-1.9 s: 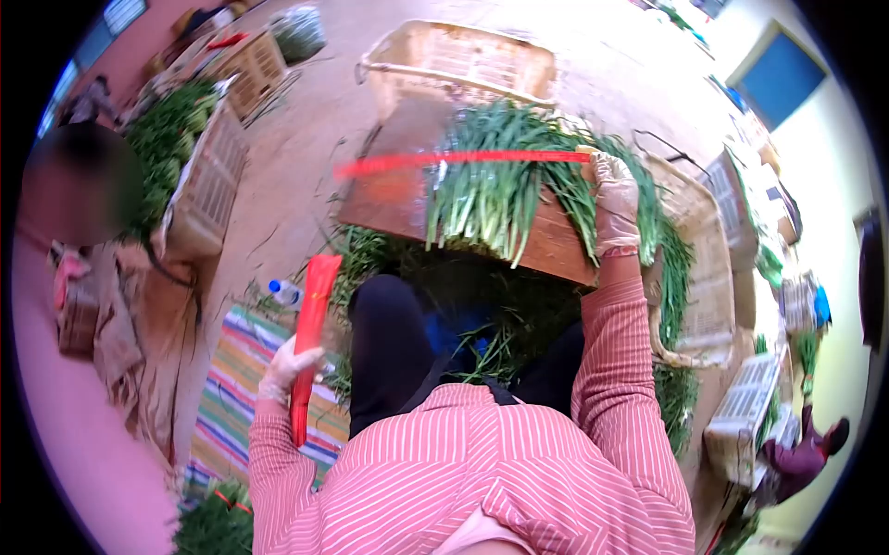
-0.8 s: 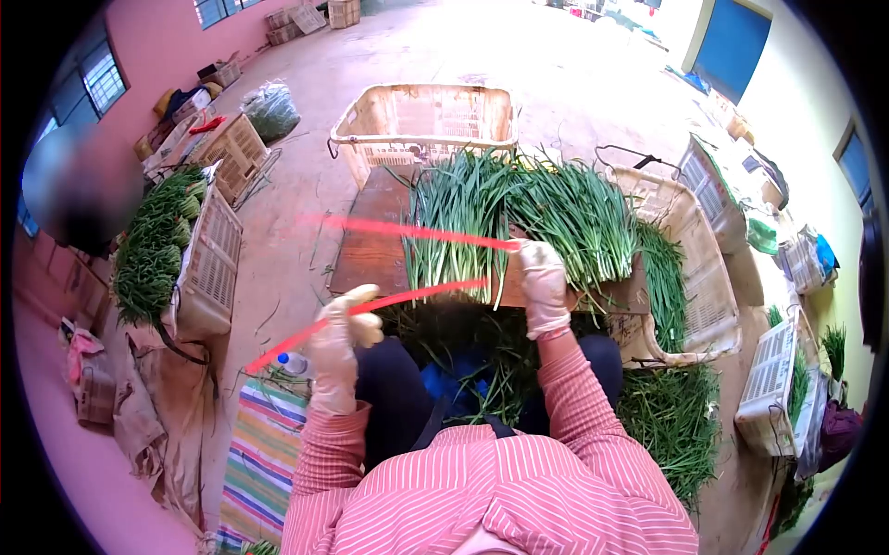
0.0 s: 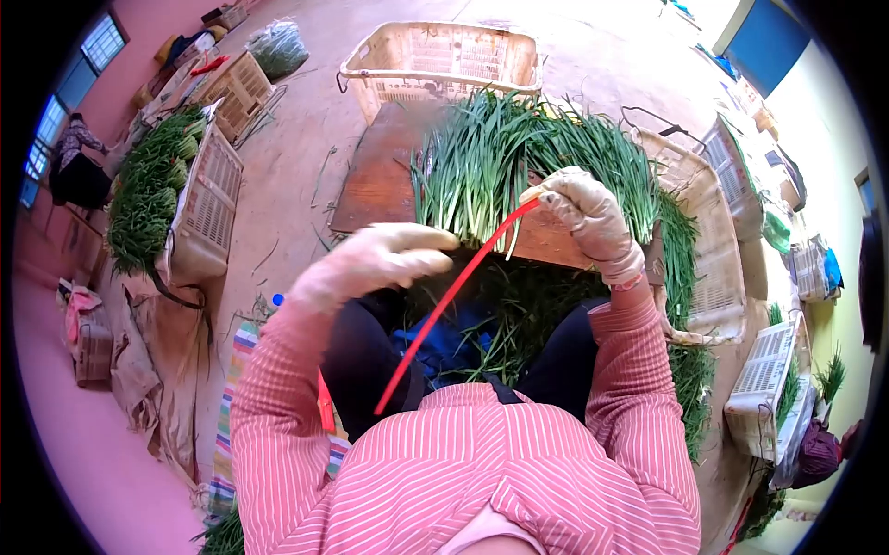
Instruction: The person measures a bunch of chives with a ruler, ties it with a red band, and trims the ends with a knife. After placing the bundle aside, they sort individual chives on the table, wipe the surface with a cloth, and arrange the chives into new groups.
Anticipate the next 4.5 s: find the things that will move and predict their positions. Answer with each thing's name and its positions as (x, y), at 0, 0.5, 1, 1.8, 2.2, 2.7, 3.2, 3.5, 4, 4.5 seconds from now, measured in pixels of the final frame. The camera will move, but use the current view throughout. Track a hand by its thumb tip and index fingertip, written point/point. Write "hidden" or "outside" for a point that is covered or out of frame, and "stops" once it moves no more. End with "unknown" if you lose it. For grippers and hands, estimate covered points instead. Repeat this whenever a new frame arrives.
red tie band: (447, 297) (405, 242) (393, 216) (396, 201) stops
bunch of green chives: (475, 173) (475, 173) (475, 173) (475, 173) (476, 175) (474, 172) (491, 177) (498, 234) (499, 233) (469, 128)
left hand: (446, 261)/(449, 243) (420, 213)/(431, 223) (376, 193)/(372, 200) (396, 182)/(390, 179) (427, 162)/(411, 187) (450, 158)/(442, 175) (481, 181)/(463, 198) (482, 247)/(495, 256) (494, 250)/(509, 261) (482, 180)/(480, 150)
right hand: (544, 198)/(542, 195) (461, 218)/(467, 191) (419, 280)/(410, 295) (517, 223)/(512, 235) (526, 180)/(532, 194) (491, 164)/(489, 186) (495, 194)/(486, 193) (508, 253)/(500, 251) (499, 265)/(496, 252) (469, 198)/(478, 159)

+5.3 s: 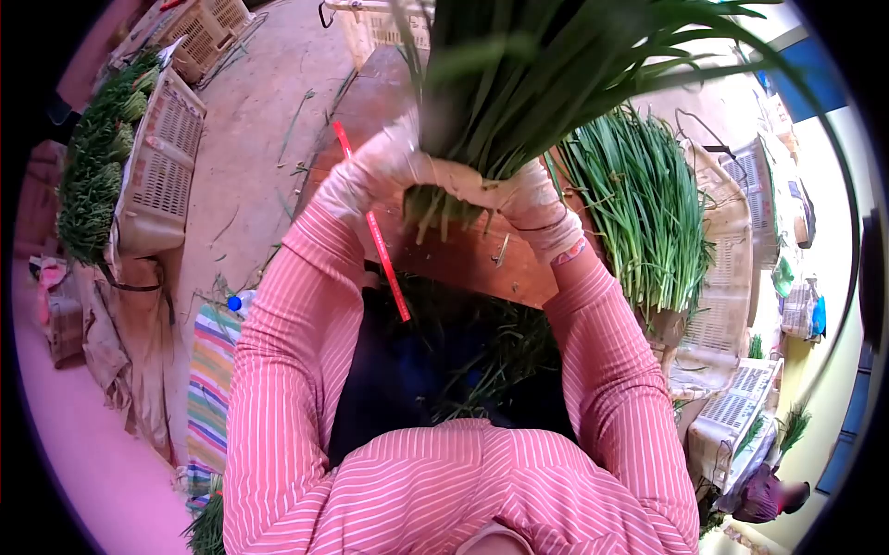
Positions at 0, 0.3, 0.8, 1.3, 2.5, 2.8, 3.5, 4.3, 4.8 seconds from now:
red tie band: (372, 225) (372, 225) (372, 225) (372, 225) (398, 299) (420, 287) (429, 244) (412, 257) (376, 210)
bunch of green chives: (486, 104) (444, 139) (423, 164) (433, 181) (415, 201) (409, 192) (427, 189) (430, 193) (430, 172)
left hand: (466, 182)/(479, 113) (417, 156)/(446, 134) (368, 168)/(376, 168) (386, 185)/(399, 167) (382, 236)/(393, 133) (379, 230)/(388, 135) (394, 260)/(391, 164) (407, 272)/(387, 173) (403, 268)/(393, 204)
right hand: (436, 185)/(440, 144) (389, 175)/(380, 134) (358, 187)/(345, 195) (377, 191)/(366, 205) (388, 276)/(366, 255) (393, 262)/(395, 251) (425, 240)/(415, 241) (418, 258)/(416, 251) (389, 231)/(376, 206)

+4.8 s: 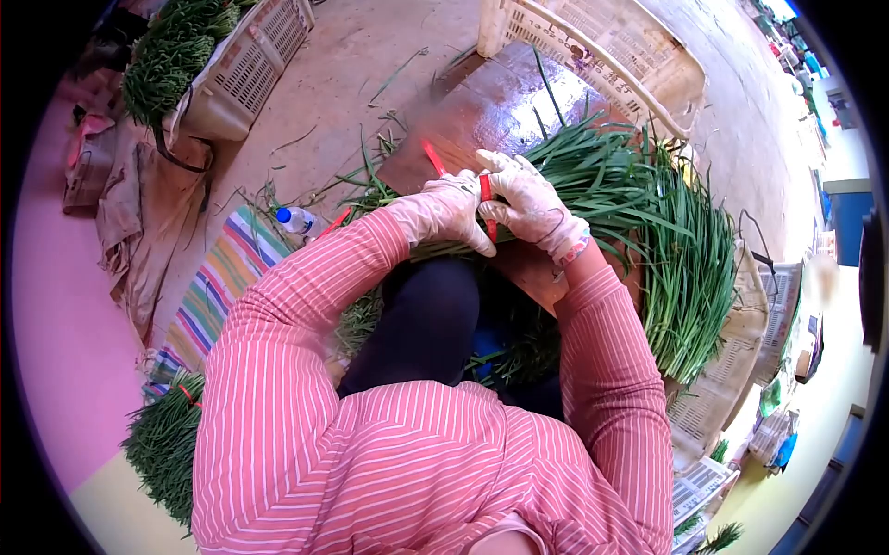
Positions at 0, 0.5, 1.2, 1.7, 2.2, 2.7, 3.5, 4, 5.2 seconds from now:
red tie band: (485, 190) (480, 192) (482, 195) (482, 193) (480, 193) (482, 194) (483, 210) (479, 167) (591, 271)
bunch of green chives: (549, 180) (514, 187) (514, 182) (517, 184) (518, 185) (525, 184) (534, 189) (510, 153) (543, 205)
left hand: (483, 250)/(492, 189) (439, 161)/(451, 147) (413, 180)/(439, 181) (408, 155)/(434, 154) (442, 149)/(437, 153) (465, 163)/(465, 166) (474, 197)/(476, 189) (447, 145)/(449, 149) (591, 235)/(602, 228)
right hand: (484, 212)/(480, 185) (484, 210)/(486, 189) (486, 214)/(486, 196) (486, 216)/(483, 193) (485, 216)/(482, 194) (484, 216)/(481, 189) (469, 198)/(475, 189) (577, 194)/(584, 175) (556, 285)/(617, 225)

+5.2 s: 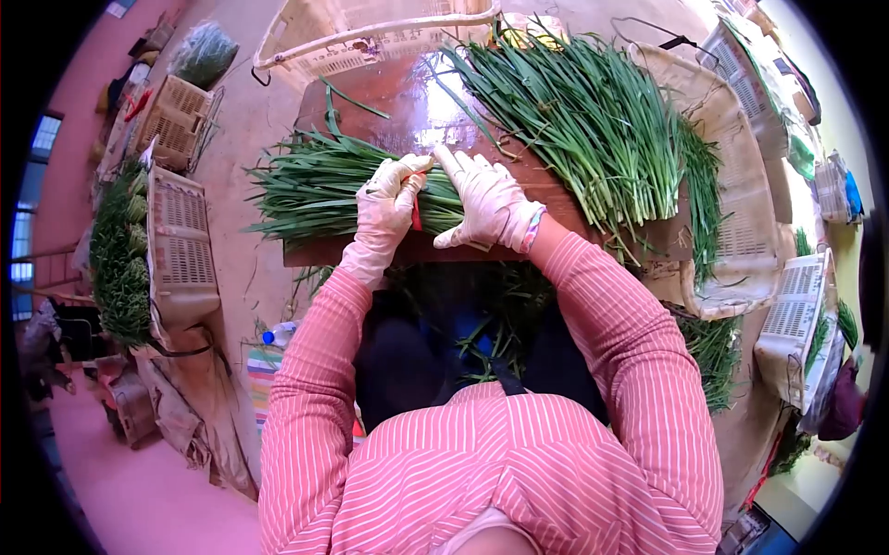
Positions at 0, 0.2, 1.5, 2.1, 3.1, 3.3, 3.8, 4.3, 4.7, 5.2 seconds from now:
red tie band: (415, 211) (443, 183) hidden hidden (209, 292) (203, 372) (248, 425) (306, 368) (263, 340) (200, 352)
bunch of green chives: (364, 194) (370, 188) (365, 194) (356, 191) (161, 277) (213, 377) (253, 427) (320, 373) (295, 352) (186, 329)
left hand: (424, 177)/(427, 163) (442, 184)/(447, 167) (422, 176)/(428, 171) (423, 176)/(431, 166) (115, 313)/(106, 253) (136, 336)/(132, 282) (196, 377)/(187, 356) (216, 336)/(210, 311) (210, 331)/(209, 313) (113, 321)/(117, 304)
right hand: (443, 238)/(447, 146) (443, 242)/(449, 161) (481, 210)/(491, 199) (439, 216)/(457, 139) unknown

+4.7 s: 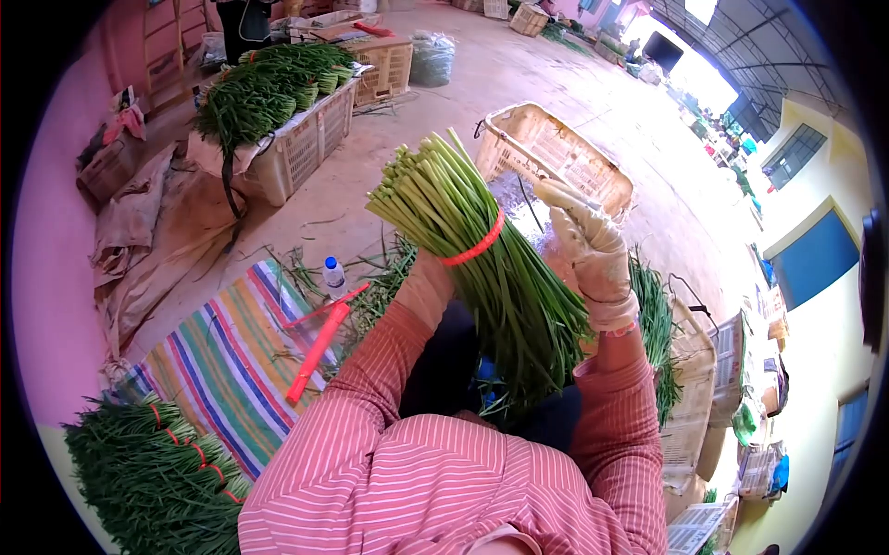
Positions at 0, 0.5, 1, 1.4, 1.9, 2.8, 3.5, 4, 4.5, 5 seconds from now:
red tie band: (479, 247) (489, 208) hidden hidden hidden hidden (555, 272) (553, 271) (550, 275) (538, 285)
bunch of green chives: (489, 271) (508, 194) (515, 251) (523, 252) (523, 256) (508, 247) (520, 250) stops
left hand: (447, 206)/(475, 202) (478, 130)/(491, 133) (558, 255)/(554, 257) (557, 269)/(558, 270) (554, 270)/(556, 269) (560, 272)/(567, 267) (553, 277)/(560, 265) (553, 273)/(556, 267) (551, 273)/(555, 267) (551, 273)/(547, 267)
right hand: (553, 216)/(549, 193) (601, 256)/(602, 234) (618, 305)/(625, 296) (549, 300)/(577, 270) (568, 274)/(566, 267) (561, 275)/(559, 269) (563, 267)/(560, 267) (558, 266)/(558, 268) (557, 270)/(558, 274) (559, 271)/(560, 275)

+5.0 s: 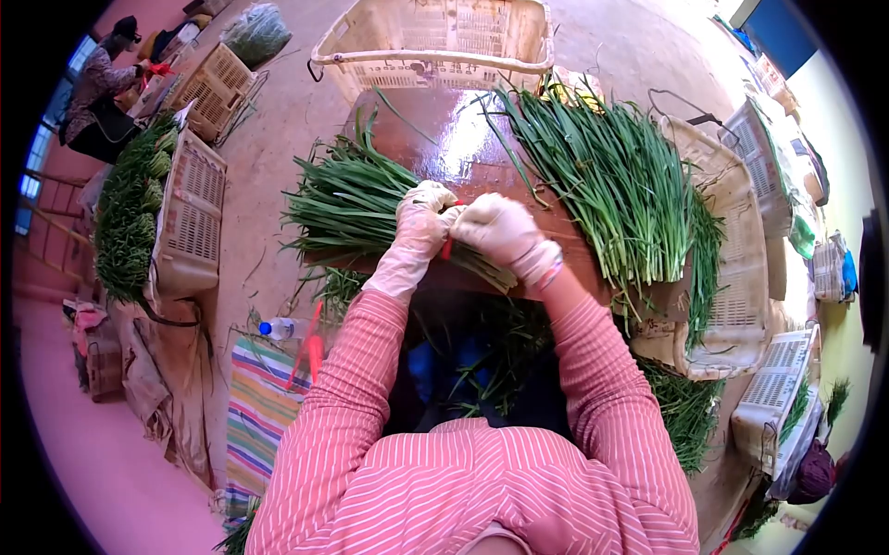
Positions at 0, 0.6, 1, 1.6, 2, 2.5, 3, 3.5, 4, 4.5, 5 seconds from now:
left hand: (462, 210)/(453, 202) (464, 230)/(465, 218) (457, 202)/(452, 196) (454, 231)/(438, 234) (445, 200)/(444, 193) (460, 233)/(444, 243) (451, 236)/(447, 242) (450, 239)/(444, 247) (443, 213)/(446, 208) (457, 233)/(437, 233) (445, 227)/(433, 231)
right hand: (460, 214)/(469, 215) (460, 200)/(466, 201) (446, 211)/(457, 212) (451, 203)/(456, 200) (445, 222)/(457, 218) (447, 212)/(452, 180) (454, 224)/(447, 202) (489, 191)/(475, 177) (449, 232)/(456, 230) (456, 218)/(457, 208) (487, 194)/(494, 194)

